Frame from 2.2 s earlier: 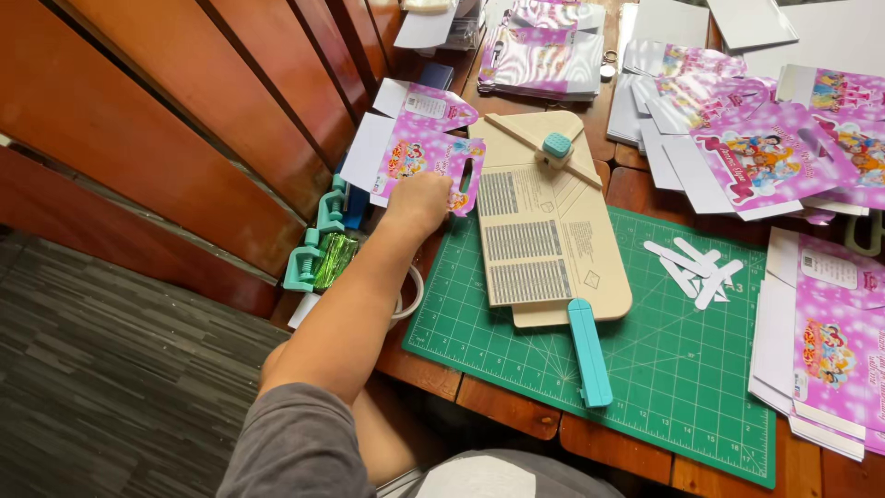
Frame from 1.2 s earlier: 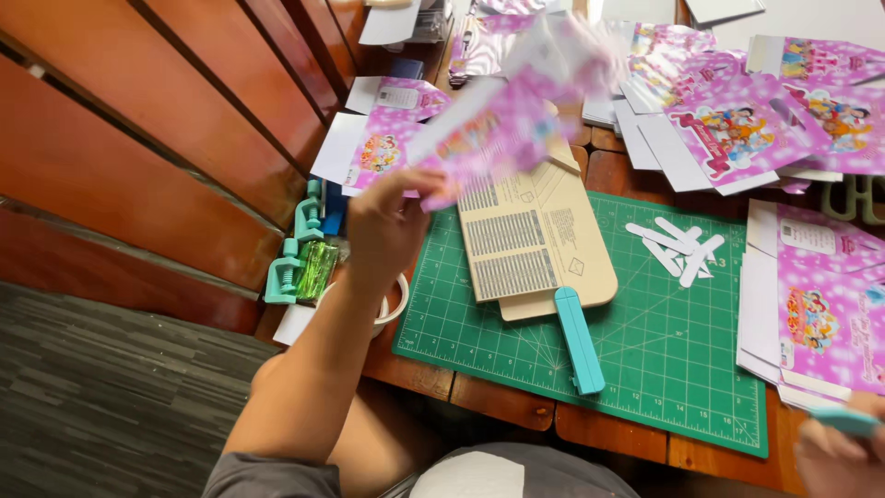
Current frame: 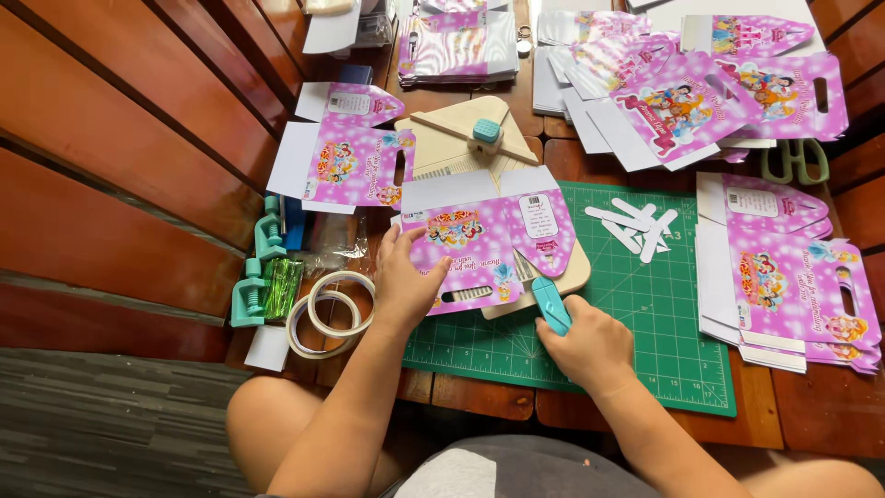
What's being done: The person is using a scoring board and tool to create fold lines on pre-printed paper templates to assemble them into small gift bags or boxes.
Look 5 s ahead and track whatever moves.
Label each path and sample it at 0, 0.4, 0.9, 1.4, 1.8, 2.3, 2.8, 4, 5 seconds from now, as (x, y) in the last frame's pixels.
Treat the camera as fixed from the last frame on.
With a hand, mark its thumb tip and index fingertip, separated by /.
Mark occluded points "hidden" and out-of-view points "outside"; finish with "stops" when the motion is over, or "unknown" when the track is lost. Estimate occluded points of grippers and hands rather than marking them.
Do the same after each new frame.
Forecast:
pink princess box template: (484, 239) (512, 232) (519, 233) (521, 237) (512, 237) (535, 173) (579, 185) (445, 230) (446, 224)
teal pen-style scoring tool: (556, 318) (568, 321) (566, 320) (565, 339) (552, 317) (725, 258) (685, 202) (551, 223) (546, 226)
beige scoring board with teal handle: (495, 212) (515, 204) (521, 204) (523, 210) (502, 205) stops
left hand: (448, 261)/(425, 231) (462, 254)/(444, 224) (457, 259)/(447, 231) (447, 255)/(441, 232) (442, 259)/(438, 237) (466, 193)/(444, 135) (605, 143)/(654, 128) (528, 237)/(519, 203) (523, 234)/(509, 186)
right hand: (539, 326)/(565, 321) (548, 323)/(576, 325) (550, 323)/(579, 314) (551, 338)/(576, 333) (536, 325)/(565, 311) (667, 249)/(689, 220) (652, 197)/(653, 168) (538, 229)/(543, 210) (535, 228)/(538, 213)

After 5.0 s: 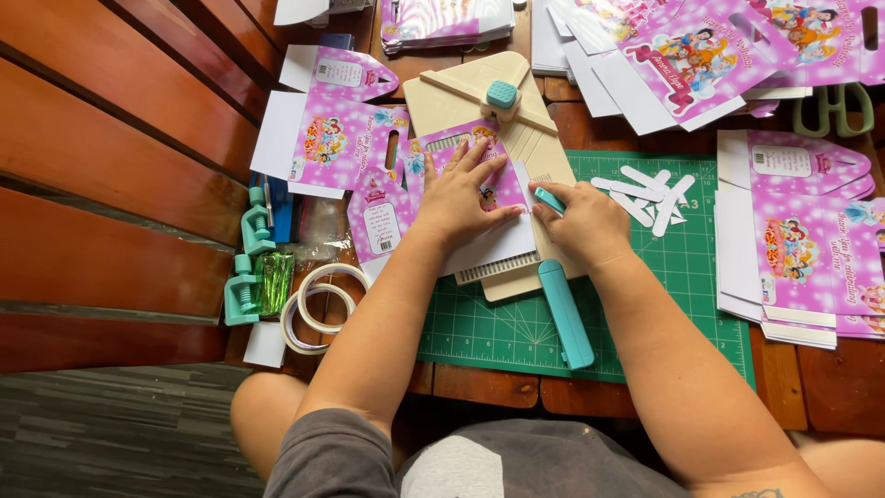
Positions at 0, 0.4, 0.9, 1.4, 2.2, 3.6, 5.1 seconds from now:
teal pen-style scoring tool: (549, 201) (549, 199) (549, 200) (584, 169) (557, 153) (552, 173) (580, 223)
right hand: (536, 203)/(539, 186) (538, 200)/(543, 184) (538, 202)/(540, 184) (569, 162)/(558, 165) (538, 127)/(535, 158) (541, 145)/(542, 174) (558, 195)/(557, 220)

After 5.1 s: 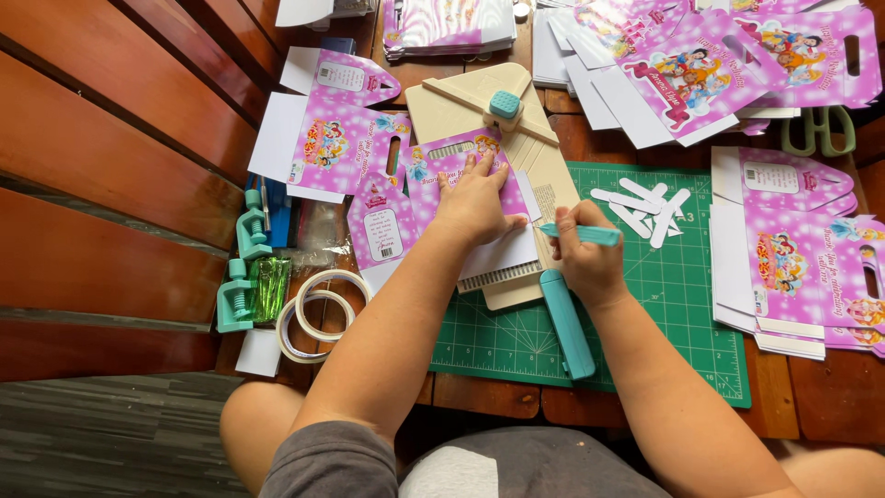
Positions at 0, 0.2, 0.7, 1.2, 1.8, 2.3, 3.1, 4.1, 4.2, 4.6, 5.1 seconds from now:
pink princess box template: (440, 212) (446, 217) (510, 240) stops
teal pen-style scoring tool: (581, 234) (614, 227) (616, 238) (609, 252) stops
left hand: (526, 222)/(505, 168) (525, 215)/(504, 170) (530, 226)/(501, 168) (523, 242)/(502, 166) stops
right hand: (560, 206)/(558, 231) (611, 202)/(584, 205) (576, 232)/(597, 231) (561, 276)/(593, 252) stops

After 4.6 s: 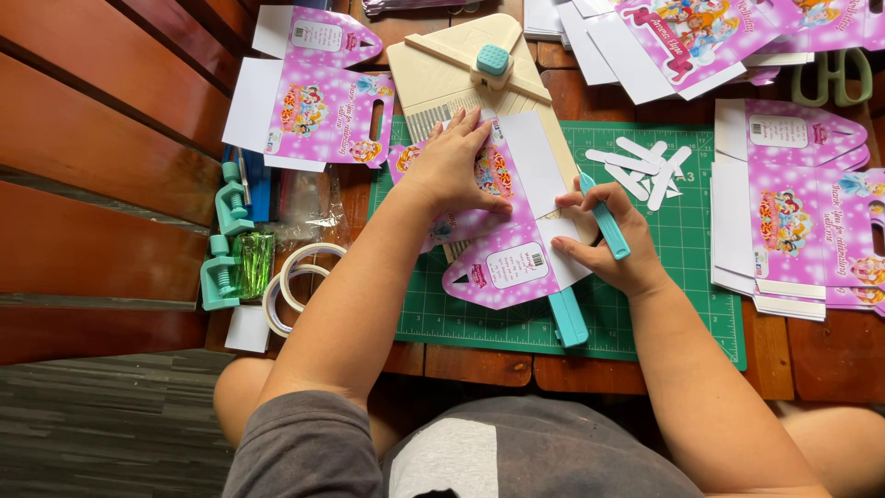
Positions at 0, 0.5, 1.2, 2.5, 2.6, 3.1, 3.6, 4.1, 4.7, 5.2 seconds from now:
teal pen-style scoring tool: (603, 214) (603, 216) (581, 115) (534, 119) (534, 121) (546, 149) (555, 173) (565, 201) (577, 233) (589, 238)
right hand: (547, 245)/(583, 213) (548, 244)/(583, 214) (555, 105)/(548, 88) (518, 114)/(506, 114) (518, 114)/(507, 116) (527, 141)/(515, 142) (536, 163)/(523, 163) (545, 189)/(530, 188) (558, 219)/(542, 218) (565, 220)/(547, 218)

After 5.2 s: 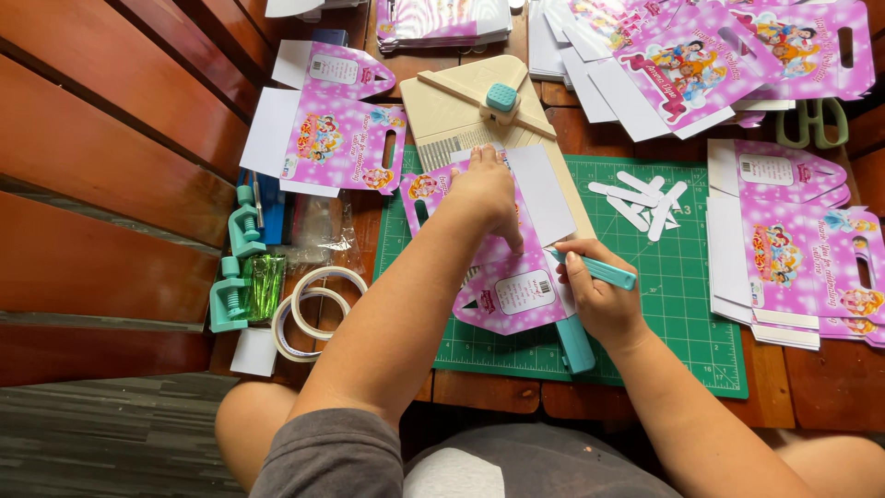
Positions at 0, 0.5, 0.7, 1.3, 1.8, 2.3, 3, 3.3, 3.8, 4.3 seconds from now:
teal pen-style scoring tool: (595, 268) (589, 266) (593, 269) (590, 275) (605, 310) (618, 343) (657, 339) (642, 303) (605, 241) (611, 239)
left hand: (525, 258)/(496, 160) (524, 257)/(497, 159) (524, 257)/(497, 159) (525, 256)/(498, 158) (524, 257)/(496, 160) (524, 258)/(496, 159) (526, 253)/(485, 154) (502, 224)/(475, 174) (517, 220)/(499, 163) (513, 226)/(509, 172)
right hand: (571, 251)/(554, 249) (568, 250)/(552, 248) (568, 251)/(551, 249) (571, 256)/(554, 254) (582, 291)/(567, 290) (594, 320)/(578, 318) (620, 314)/(606, 295) (615, 284)/(610, 269) (565, 246)/(580, 223) (571, 237)/(592, 217)

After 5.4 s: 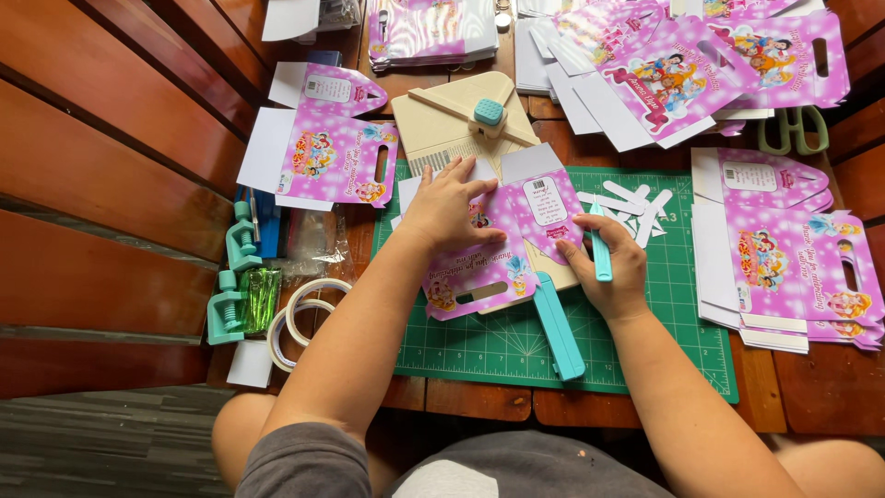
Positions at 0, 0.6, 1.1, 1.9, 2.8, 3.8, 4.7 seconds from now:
teal pen-style scoring tool: (599, 249) (598, 249) (598, 247) (599, 245) (617, 249) (544, 191) (541, 197)
right hand: (558, 240)/(577, 222) (557, 240)/(576, 222) (558, 240)/(576, 221) (558, 240)/(576, 221) (595, 233)/(596, 217) (526, 184)/(515, 182) (526, 194)/(512, 192)

